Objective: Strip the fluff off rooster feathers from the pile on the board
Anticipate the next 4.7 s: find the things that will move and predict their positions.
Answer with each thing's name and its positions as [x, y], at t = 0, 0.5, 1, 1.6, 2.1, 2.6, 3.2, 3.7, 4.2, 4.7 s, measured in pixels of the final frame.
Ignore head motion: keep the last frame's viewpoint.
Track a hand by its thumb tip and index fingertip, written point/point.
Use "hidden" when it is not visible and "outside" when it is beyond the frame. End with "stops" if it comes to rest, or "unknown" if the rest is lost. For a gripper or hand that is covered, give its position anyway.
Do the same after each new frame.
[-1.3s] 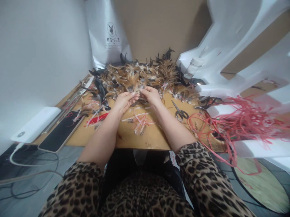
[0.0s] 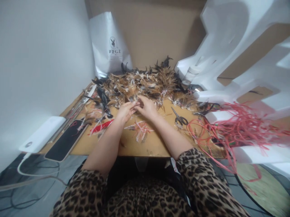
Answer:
bunch of brown rooster feathers: [131, 95] [134, 94] [134, 95] [139, 94] [127, 91] [128, 92] [128, 92] [124, 89] [132, 91] [135, 96]
left hand: [136, 102]/[137, 102] [139, 103]/[140, 103] [139, 103]/[139, 104] [140, 104]/[141, 107] [132, 99]/[133, 100] [132, 100]/[133, 101] [132, 100]/[132, 100] [130, 98]/[130, 98] [136, 101]/[136, 102] [138, 103]/[138, 104]
right hand: [136, 107]/[136, 97] [139, 105]/[139, 96] [138, 106]/[138, 103] [139, 101]/[143, 105] [143, 102]/[142, 102] [146, 109]/[147, 111] [143, 103]/[144, 104] [144, 97]/[145, 99] [140, 98]/[141, 101] [142, 99]/[142, 101]

